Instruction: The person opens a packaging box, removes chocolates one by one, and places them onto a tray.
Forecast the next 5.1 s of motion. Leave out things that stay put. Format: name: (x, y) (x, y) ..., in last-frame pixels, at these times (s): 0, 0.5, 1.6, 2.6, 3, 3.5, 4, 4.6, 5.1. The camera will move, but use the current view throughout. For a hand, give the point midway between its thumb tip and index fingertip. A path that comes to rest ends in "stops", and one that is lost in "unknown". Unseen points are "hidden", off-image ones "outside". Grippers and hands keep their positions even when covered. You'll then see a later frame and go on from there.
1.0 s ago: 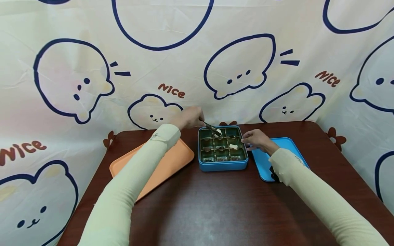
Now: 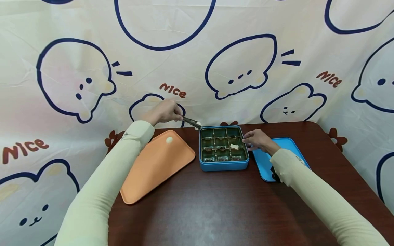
metal tongs: (191, 122) (179, 129) (170, 139) (172, 134) (182, 126) (195, 122) (208, 121) (216, 124) (223, 126)
round white chocolate: (198, 125) (187, 133) (177, 144) (177, 145) (177, 145) (177, 145) (177, 145) (177, 145) hidden
left hand: (177, 120) (165, 127) (156, 138) (159, 133) (169, 126) (182, 122) (195, 122) (204, 125) (210, 126)

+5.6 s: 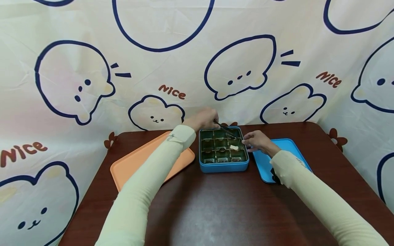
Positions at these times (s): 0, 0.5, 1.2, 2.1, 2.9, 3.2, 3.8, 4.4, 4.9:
metal tongs: (227, 130) (227, 132) (228, 133) (228, 133) (228, 132) (227, 131) (222, 125) (208, 124) (198, 127)
dark square chocolate: (233, 137) (233, 137) (233, 137) (233, 137) (232, 136) (232, 136) (229, 130) (215, 128) (206, 131)
left hand: (214, 128) (214, 130) (216, 130) (219, 133) (218, 131) (215, 129) (209, 124) (194, 123) (184, 125)

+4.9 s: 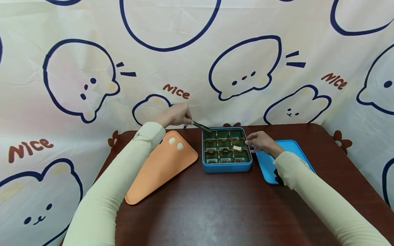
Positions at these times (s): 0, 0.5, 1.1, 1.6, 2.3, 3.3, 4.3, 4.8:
metal tongs: (202, 126) (191, 130) (185, 141) (180, 147) (180, 146) (198, 139) (205, 144) (207, 145)
dark square chocolate: (210, 131) (199, 136) (191, 147) (187, 154) stops
left hand: (188, 125) (177, 129) (170, 139) (166, 145) (166, 145) (185, 138) (193, 142) (194, 143)

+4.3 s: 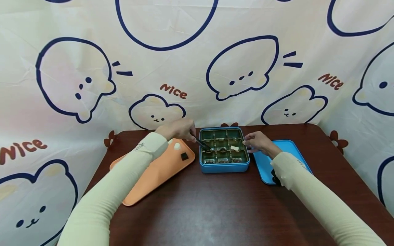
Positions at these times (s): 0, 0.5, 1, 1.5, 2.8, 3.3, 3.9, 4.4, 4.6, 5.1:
metal tongs: (203, 144) (205, 145) (205, 145) (204, 144) (190, 132) (178, 130) (164, 134) (157, 136) (156, 137) (152, 140)
brown square chocolate: (209, 150) (209, 150) (209, 150) (209, 149) (198, 138) (186, 135) (172, 139) (165, 141) (163, 142) (160, 145)
left hand: (190, 142) (192, 143) (192, 142) (190, 141) (175, 131) (163, 129) (149, 133) (141, 136) (140, 137) (137, 139)

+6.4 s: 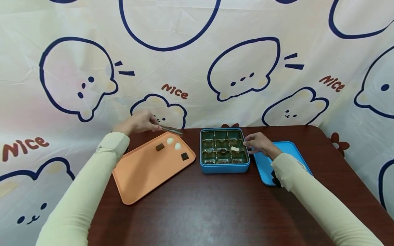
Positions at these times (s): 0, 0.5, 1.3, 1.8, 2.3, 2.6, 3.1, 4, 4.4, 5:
metal tongs: (172, 130) (192, 132) (207, 137) (210, 137) (213, 141) (215, 143) stops
left hand: (155, 130) (177, 131) (192, 134) (196, 134) (201, 138) (203, 139) (205, 140) stops

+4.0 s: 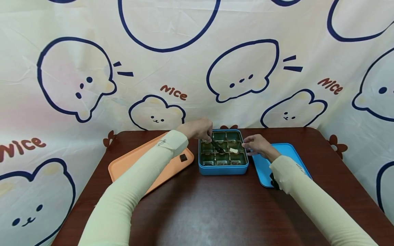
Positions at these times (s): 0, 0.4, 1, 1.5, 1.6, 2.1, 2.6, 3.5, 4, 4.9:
metal tongs: (217, 145) (217, 145) (216, 145) (217, 145) (217, 145) (217, 144) (216, 141) (201, 132) (190, 133) (169, 140)
round dark chocolate: (222, 152) (222, 152) (222, 152) (222, 151) (222, 151) (222, 151) (223, 149) (209, 139) (199, 139) (177, 146)
left hand: (205, 142) (204, 141) (206, 142) (205, 142) (205, 141) (205, 140) (204, 137) (186, 129) (173, 130) (152, 137)

